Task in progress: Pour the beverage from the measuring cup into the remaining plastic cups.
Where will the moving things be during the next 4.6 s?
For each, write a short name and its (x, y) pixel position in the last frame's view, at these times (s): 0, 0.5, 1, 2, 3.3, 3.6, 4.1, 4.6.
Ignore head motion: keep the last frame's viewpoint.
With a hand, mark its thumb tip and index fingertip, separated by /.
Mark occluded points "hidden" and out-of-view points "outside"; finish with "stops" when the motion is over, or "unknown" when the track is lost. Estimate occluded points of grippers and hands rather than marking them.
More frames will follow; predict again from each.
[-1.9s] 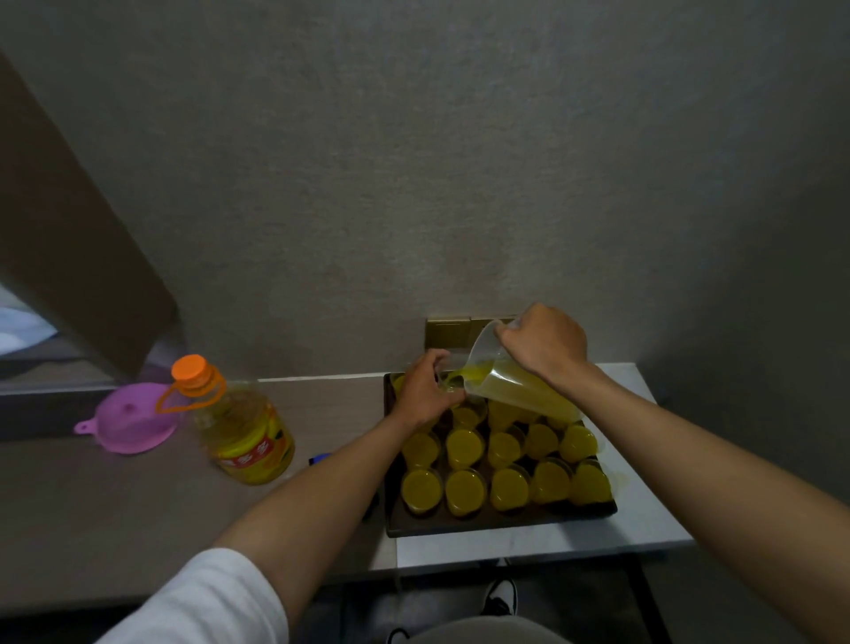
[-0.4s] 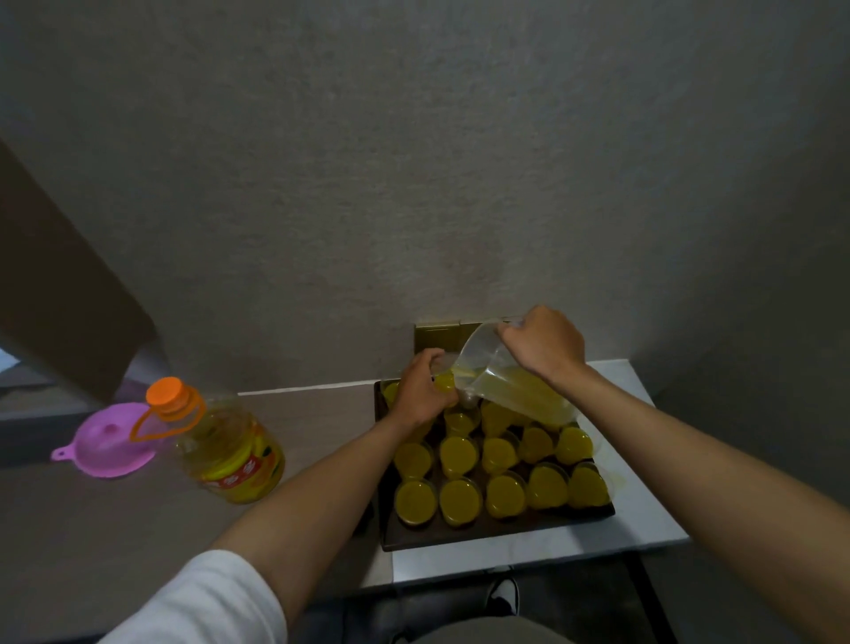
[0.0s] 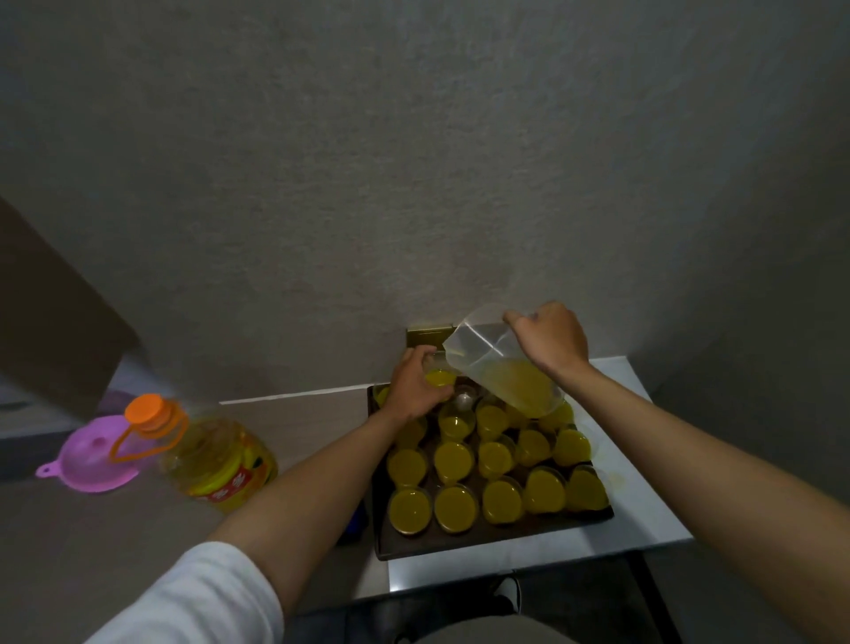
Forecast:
clear plastic measuring cup: (499, 364) (502, 348) (504, 347) (514, 345) (538, 346) (537, 349) (536, 362) (534, 384)
small clear plastic cup: (464, 396) (464, 396) (464, 396) (464, 396) (471, 384) (473, 376) (467, 362) (457, 373)
left hand: (453, 389)/(434, 350) (450, 390)/(431, 354) (449, 392)/(430, 367) (446, 401)/(430, 369) (486, 396)/(478, 366) (490, 387)/(482, 348) (479, 387)/(463, 343) (472, 400)/(454, 356)
right hand: (509, 314)/(527, 339) (514, 308)/(529, 331) (519, 309)/(533, 333) (527, 309)/(544, 332) (554, 312)/(572, 335) (553, 312)/(572, 337) (548, 317)/(566, 343) (527, 327)/(548, 360)

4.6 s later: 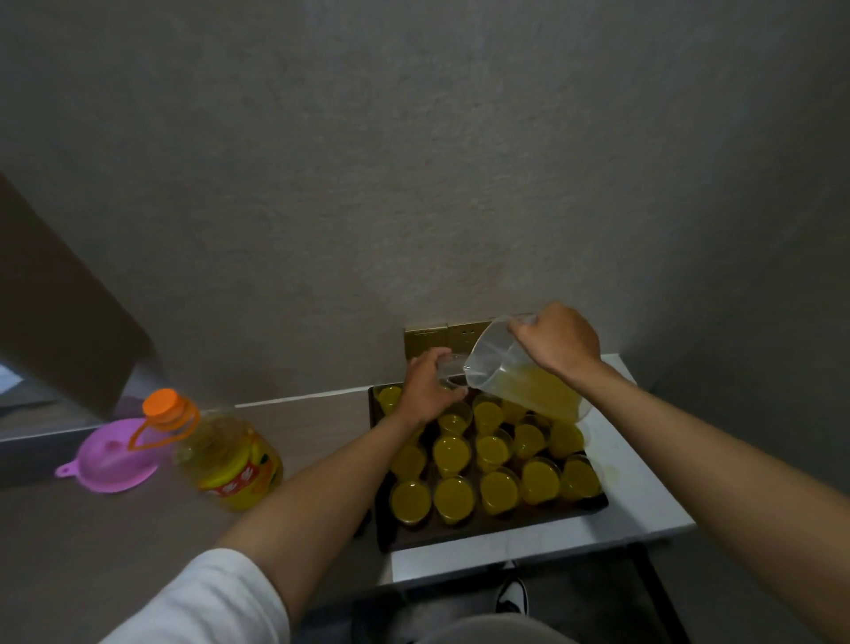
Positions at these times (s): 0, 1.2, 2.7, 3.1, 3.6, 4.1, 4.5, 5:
clear plastic measuring cup: (521, 370) (525, 385) (524, 381) (526, 369) (536, 341) (540, 332) stops
small clear plastic cup: (453, 370) (459, 393) (462, 392) (465, 379) (468, 366) (468, 368) (465, 380) (465, 387)
left hand: (466, 393)/(449, 352) (473, 413)/(457, 373) (480, 411)/(461, 368) (486, 397)/(467, 358) (482, 380)/(466, 342) (482, 379)/(467, 349) (479, 391)/(466, 363) (477, 396)/(463, 368)
right hand: (513, 319)/(532, 348) (501, 338)/(524, 368) (505, 332)/(529, 364) (529, 322)/(548, 347) (552, 301)/(565, 331) (557, 296)/(571, 322) stops

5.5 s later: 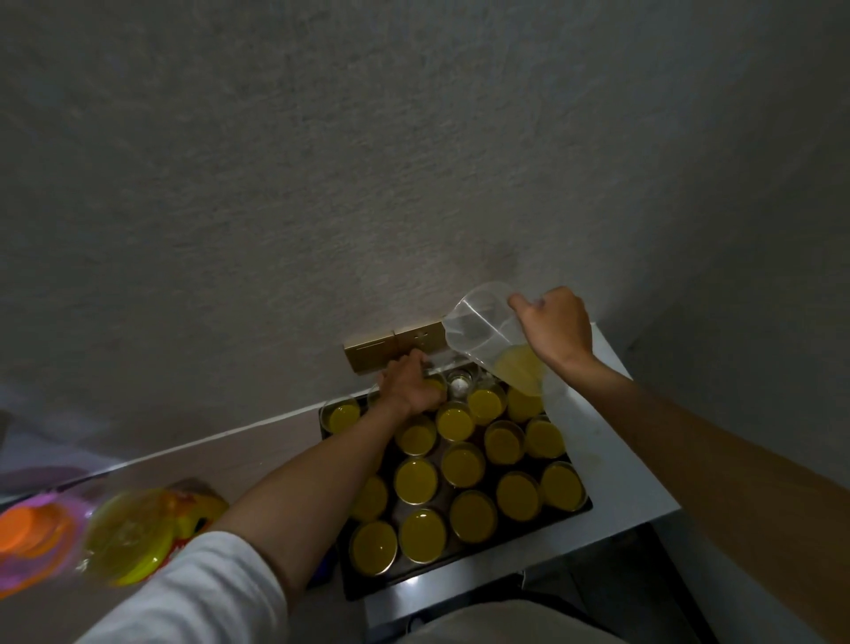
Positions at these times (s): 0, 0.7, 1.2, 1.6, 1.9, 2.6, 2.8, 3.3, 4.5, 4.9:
clear plastic measuring cup: (495, 337) (528, 330) (536, 328) (535, 330) (536, 335) (519, 359) (517, 368) (507, 390) (526, 390) (528, 387)
small clear plastic cup: (460, 382) (460, 382) (460, 382) (463, 377) (466, 374) (450, 349) (447, 354) (441, 362) (456, 371) (456, 378)
left hand: (442, 397)/(434, 363) (467, 392)/(465, 353) (467, 391)/(464, 356) (468, 391)/(463, 358) (478, 388)/(468, 352) (462, 377)/(447, 336) (460, 386)/(444, 343) (452, 403)/(434, 357) (469, 415)/(450, 368) (466, 419)/(448, 371)
right hand: (514, 298)/(532, 326) (553, 293)/(565, 324) (565, 291)/(570, 324) (562, 294)/(571, 326) (563, 298)/(573, 331) (536, 306)/(557, 340) (518, 311)/(543, 344) (486, 325)/(511, 363) (470, 338)/(513, 362) (462, 343)/(506, 369)

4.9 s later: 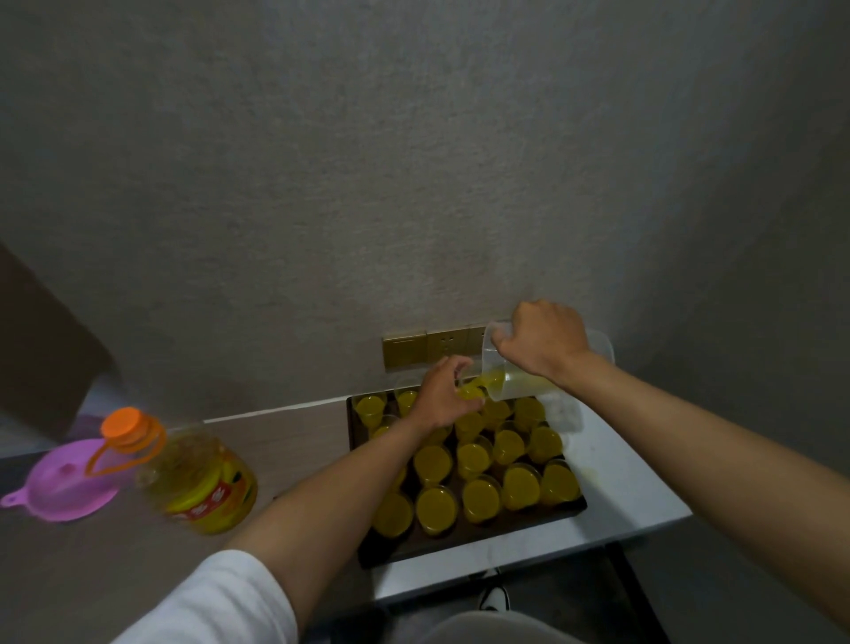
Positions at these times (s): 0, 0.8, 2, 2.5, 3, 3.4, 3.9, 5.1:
clear plastic measuring cup: (545, 360) (544, 345) (535, 333) (544, 336) (549, 341) (554, 347) (555, 352) (536, 346)
small clear plastic cup: (470, 385) (479, 383) (473, 371) (476, 360) (479, 368) (479, 376) (475, 382) (475, 386)
left hand: (484, 404)/(471, 364) (493, 399)/(479, 364) (485, 386)/(474, 350) (489, 375)/(472, 341) (491, 382)/(475, 350) (489, 388)/(475, 361) stops
right hand: (495, 324)/(529, 343) (491, 333)/(523, 345) (555, 304)/(564, 331) (569, 314)/(580, 341) (574, 318)/(584, 345) (579, 326)/(587, 350) (579, 328)/(586, 356) (564, 328)/(580, 352)

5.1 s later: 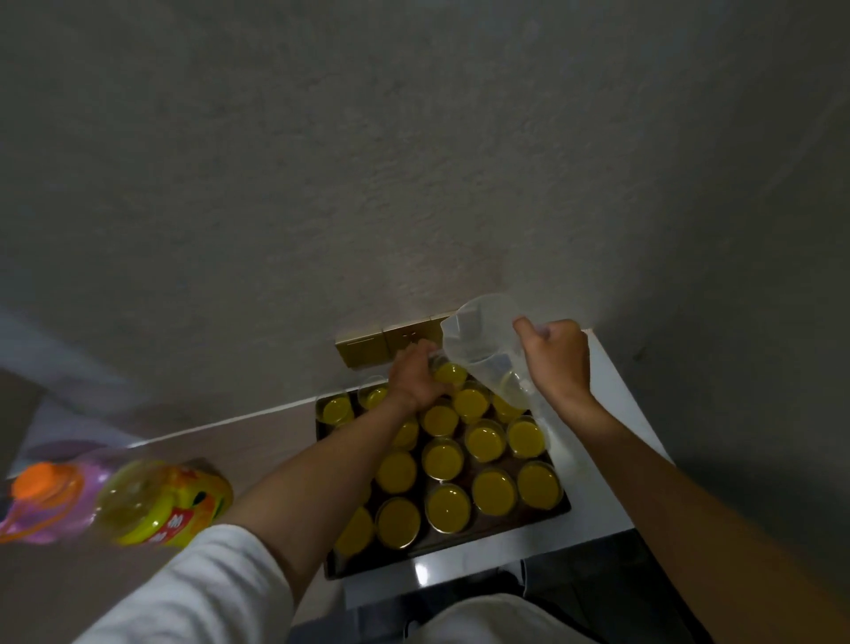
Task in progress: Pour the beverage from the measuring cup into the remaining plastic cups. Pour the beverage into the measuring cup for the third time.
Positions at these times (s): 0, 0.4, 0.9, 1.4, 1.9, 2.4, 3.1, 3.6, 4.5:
clear plastic measuring cup: (487, 348) (418, 375) (290, 406) (220, 426) (229, 438) (245, 449) (248, 437) (239, 441) (241, 442)
left hand: (457, 392)/(442, 355) (426, 410)/(413, 372) (306, 436)/(291, 407) (220, 463)/(182, 438) (238, 475)/(184, 445) (258, 483)/(227, 451) (260, 474)/(206, 443) (236, 465)/(174, 429) (52, 488)/(49, 454)
right hand: (521, 323)/(537, 354) (438, 340)/(457, 381) (295, 376)/(309, 414) (219, 412)/(229, 449) (237, 446)/(250, 426) (257, 452)/(260, 429) (243, 441)/(268, 408) (220, 448)/(245, 391) (64, 551)/(88, 450)

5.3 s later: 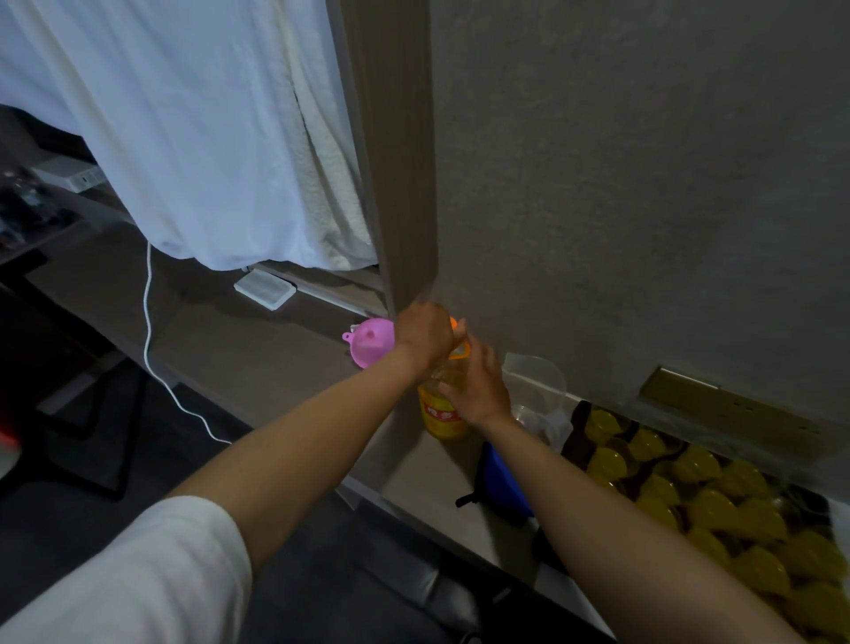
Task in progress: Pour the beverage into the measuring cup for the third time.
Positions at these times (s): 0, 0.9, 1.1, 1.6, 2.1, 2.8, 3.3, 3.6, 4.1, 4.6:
large bottle of yellow beverage: (446, 389) (440, 402) (443, 388) (486, 361) (558, 375) (684, 450) (667, 455) (666, 452) (661, 442) (656, 436)
orange bottle cap: (453, 325) (477, 325) (489, 284) (532, 221) (608, 184) (610, 318) (582, 351) (575, 354) (566, 355) (557, 354)
left hand: (462, 315)/(434, 322) (488, 317)/(470, 327) (503, 273)/(477, 282) (553, 204)/(520, 223) (639, 159)/(582, 193) (616, 288)/(618, 329) (578, 323)/(588, 361) (572, 331)/(585, 367) (562, 332)/(573, 368) (553, 335)/(573, 367)
right hand: (431, 385)/(466, 334) (423, 385)/(469, 347) (417, 388)/(487, 342) (442, 385)/(523, 341) (515, 412)/(599, 346) (658, 500)/(704, 397) (662, 511)/(686, 408) (660, 508)/(678, 407) (658, 497)/(663, 395) (658, 495)/(656, 392)

